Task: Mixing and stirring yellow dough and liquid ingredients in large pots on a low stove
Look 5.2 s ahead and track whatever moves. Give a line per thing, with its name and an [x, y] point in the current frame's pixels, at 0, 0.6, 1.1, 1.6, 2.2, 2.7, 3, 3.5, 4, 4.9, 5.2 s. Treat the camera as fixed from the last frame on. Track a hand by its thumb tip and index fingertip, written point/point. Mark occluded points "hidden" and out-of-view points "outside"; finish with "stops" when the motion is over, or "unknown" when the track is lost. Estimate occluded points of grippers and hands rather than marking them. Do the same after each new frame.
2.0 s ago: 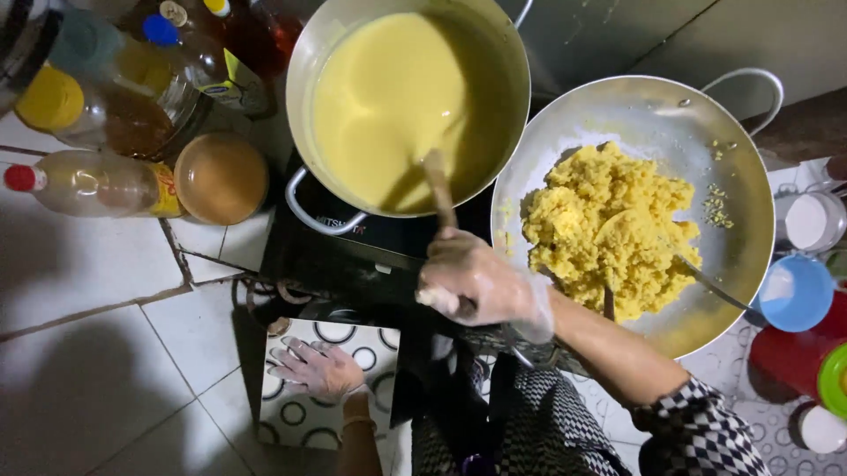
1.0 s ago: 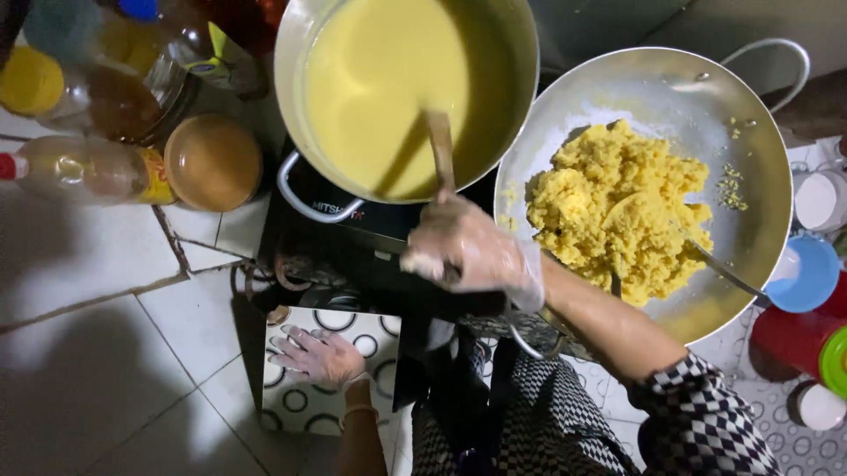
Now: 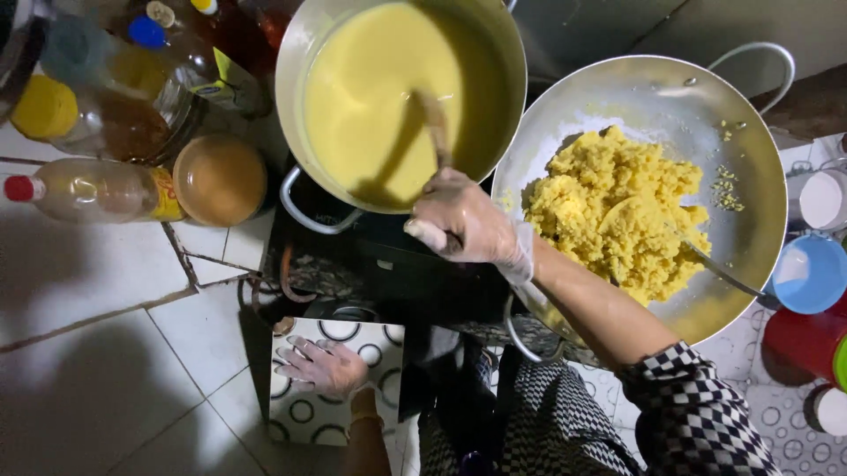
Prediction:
long wooden stirring paddle: [442, 159] [446, 193] [417, 217] [418, 206] [434, 173] [450, 163] [425, 196] [438, 172] [438, 175] [449, 173] [438, 192]
right hand: [411, 232]/[434, 241] [405, 273]/[412, 285] [392, 292]/[383, 303] [390, 291]/[405, 293] [401, 246]/[409, 258] [397, 242]/[427, 249] [391, 274]/[410, 280] [400, 255]/[429, 258] [398, 267]/[429, 263] [407, 267]/[438, 258] [408, 291]/[443, 283]

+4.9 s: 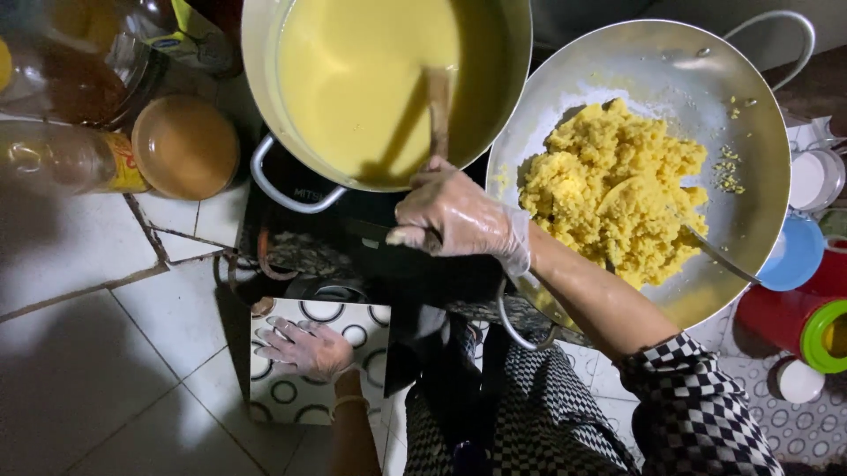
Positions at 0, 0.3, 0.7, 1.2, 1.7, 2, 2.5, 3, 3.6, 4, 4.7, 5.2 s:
long wooden stirring paddle: [438, 145] [425, 168] [428, 183] [433, 170] [436, 163] [438, 176] [439, 180] [439, 172] [455, 139] [448, 149] [440, 178] [432, 174]
right hand: [390, 251]/[425, 241] [392, 279]/[430, 268] [393, 294]/[428, 283] [394, 284]/[431, 270] [391, 281]/[430, 268] [393, 299]/[431, 283] [392, 300]/[429, 287] [388, 292]/[426, 277] [398, 250]/[433, 243] [404, 260]/[437, 252] [394, 294]/[437, 281] [390, 290]/[428, 274]

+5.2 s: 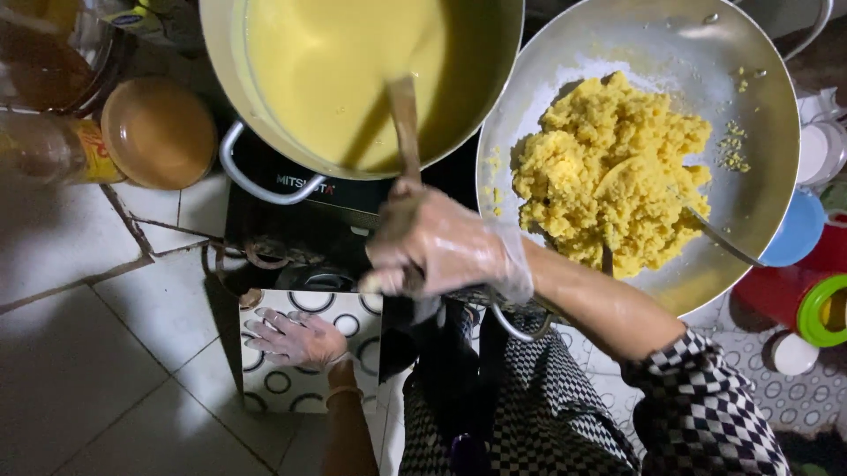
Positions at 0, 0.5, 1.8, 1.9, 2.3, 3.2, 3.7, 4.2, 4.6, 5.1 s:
long wooden stirring paddle: [410, 163] [401, 113] [425, 106] [416, 154] [441, 137] [397, 167] [388, 165] [381, 134] [394, 150] [395, 142]
right hand: [368, 290]/[410, 270] [368, 226]/[408, 224] [369, 221]/[410, 224] [375, 267]/[413, 267] [406, 253]/[452, 249] [388, 272]/[412, 271] [364, 279]/[396, 271] [359, 248]/[390, 249] [365, 266]/[399, 260] [360, 268]/[396, 259]

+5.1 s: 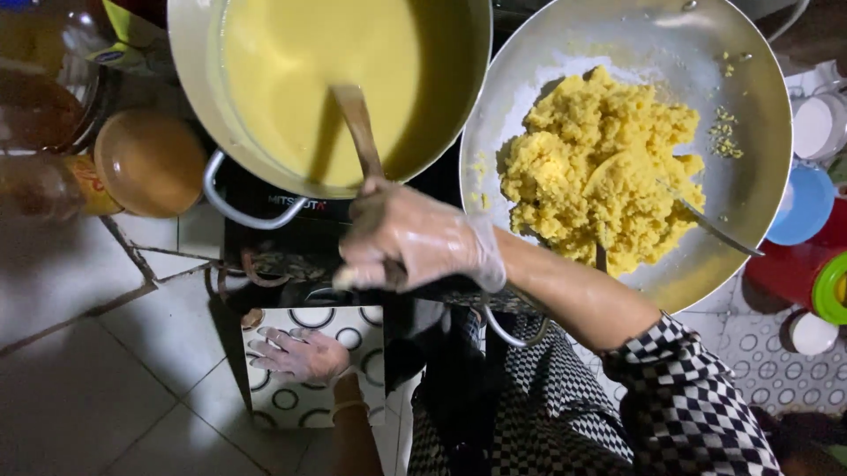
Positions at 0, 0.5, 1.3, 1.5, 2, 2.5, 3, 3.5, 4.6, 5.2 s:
long wooden stirring paddle: [371, 164] [380, 144] [364, 187] [400, 125] [386, 181] stops
long metal spoon: [708, 226] [708, 226] [708, 226] [708, 226] [708, 226] [671, 191] [776, 189] [667, 144] [661, 223] [619, 178]
dark-handled spatula: [601, 255] [601, 255] [601, 255] [601, 255] [601, 255] [601, 255] [518, 275] [534, 196] [546, 251] [576, 215]
crumbly yellow dough: [601, 169] [601, 169] [601, 169] [601, 169] [601, 169] [601, 169] [623, 188] [588, 165] [574, 162] [572, 141]
left hand: [293, 328]/[262, 329] [294, 327]/[265, 328] [296, 328]/[265, 327] [300, 331]/[270, 329] [299, 330]/[271, 331] [645, 308]/[595, 260] [532, 312]/[514, 318] [549, 242]/[514, 253] [539, 279]/[539, 265] [597, 248]/[564, 249]
right hand: [342, 294]/[380, 279] [346, 278]/[384, 259] [347, 285]/[381, 281] [359, 241]/[396, 236] [629, 257]/[600, 188] [714, 216]/[722, 236] [837, 210]/outside [705, 162]/[716, 180] [672, 226]/[683, 251] [679, 201]/[673, 193]

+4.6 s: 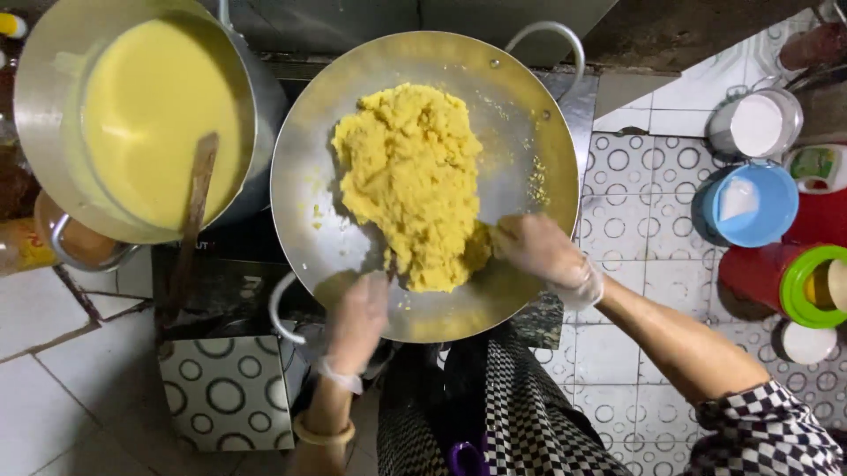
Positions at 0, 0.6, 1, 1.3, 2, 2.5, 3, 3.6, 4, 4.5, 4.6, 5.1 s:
long metal spoon: [492, 234] [473, 194] [463, 189] [503, 223] [452, 148] [508, 192] [467, 186] [484, 184] stops
dark-handled spatula: [388, 268] [395, 235] [385, 216] [362, 278] [359, 176] [363, 240] [383, 226] [367, 229] [381, 233] [386, 229] [391, 228] [387, 213]
wide two-handled metal wok: [425, 186] [425, 186] [425, 186] [425, 186] [425, 186] [425, 186] [425, 186] [425, 186] [425, 186] [436, 169] [441, 165] [434, 165]
crumbly yellow dough: [413, 185] [412, 166] [409, 173] [412, 184] [408, 173] [422, 188] [419, 186] [426, 178] stops
small brown rag: hidden hidden hidden hidden hidden hidden hidden [557, 204] [584, 167] [533, 10] outside [556, 28]
left hand: [375, 295]/[382, 281] [406, 264]/[390, 266] [385, 228]/[382, 238] [370, 299]/[365, 294] [362, 191]/[363, 194] [357, 268]/[350, 258] [390, 241]/[382, 250] [369, 246]/[361, 248] [376, 245]/[376, 254] [388, 244]/[377, 239] [392, 243]/[380, 236] [388, 228]/[375, 233]
right hand: [496, 236]/[509, 260] [522, 212]/[521, 204] [482, 199]/[487, 202] [508, 225]/[537, 233] [455, 162]/[466, 161] [520, 195]/[553, 218] [487, 203]/[491, 203] [540, 246]/[558, 200] [576, 172]/[581, 168] [538, 16]/[543, 15] outside [560, 25]/outside

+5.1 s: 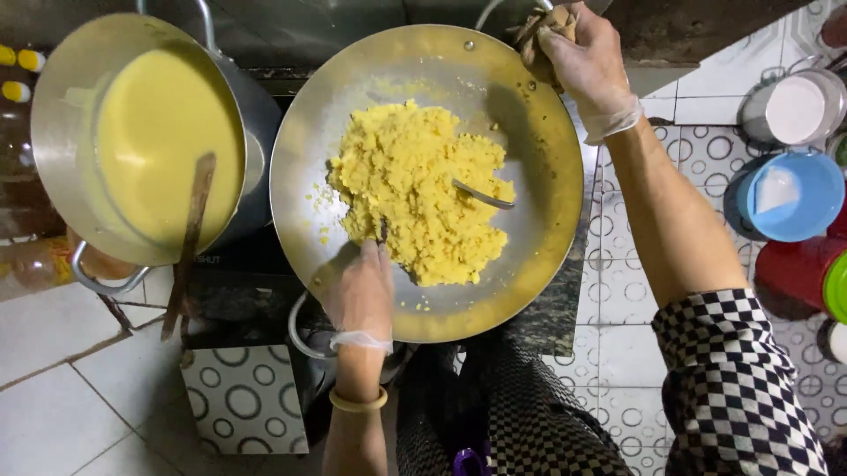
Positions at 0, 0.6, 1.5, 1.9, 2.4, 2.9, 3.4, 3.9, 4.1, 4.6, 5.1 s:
long metal spoon: [482, 196] [482, 196] [542, 175] [459, 139] [446, 199] [439, 211] [453, 287] [482, 260] [458, 246] [478, 207] [468, 146]
dark-handled spatula: [383, 233] [380, 235] [310, 277] [345, 204] [377, 240] [344, 311] [378, 269] [399, 283] [418, 274] [386, 239] [346, 193]
crumbly yellow dough: [420, 190] [420, 190] [417, 192] [408, 175] [422, 188] [416, 201] [421, 204] [421, 201] [418, 197] [413, 187] [407, 186]
left hand: [383, 248]/[372, 253] [386, 255]/[376, 251] [315, 297]/[311, 305] [338, 222]/[342, 226] [381, 257]/[378, 268] [337, 320]/[335, 325] [375, 277]/[374, 295] [374, 308]/[385, 284] [398, 314]/[390, 289] [382, 280]/[380, 286] [336, 241]/[342, 243]
right hand: [550, 37]/[534, 9] [555, 186]/[544, 182] [578, 175]/[609, 216] [470, 164]/[475, 160] [472, 222]/[466, 214] [469, 229]/[498, 255] [500, 272]/[517, 285] [519, 258]/[549, 286] [527, 263]/[505, 255] [490, 221]/[506, 241] [510, 168]/[538, 194]

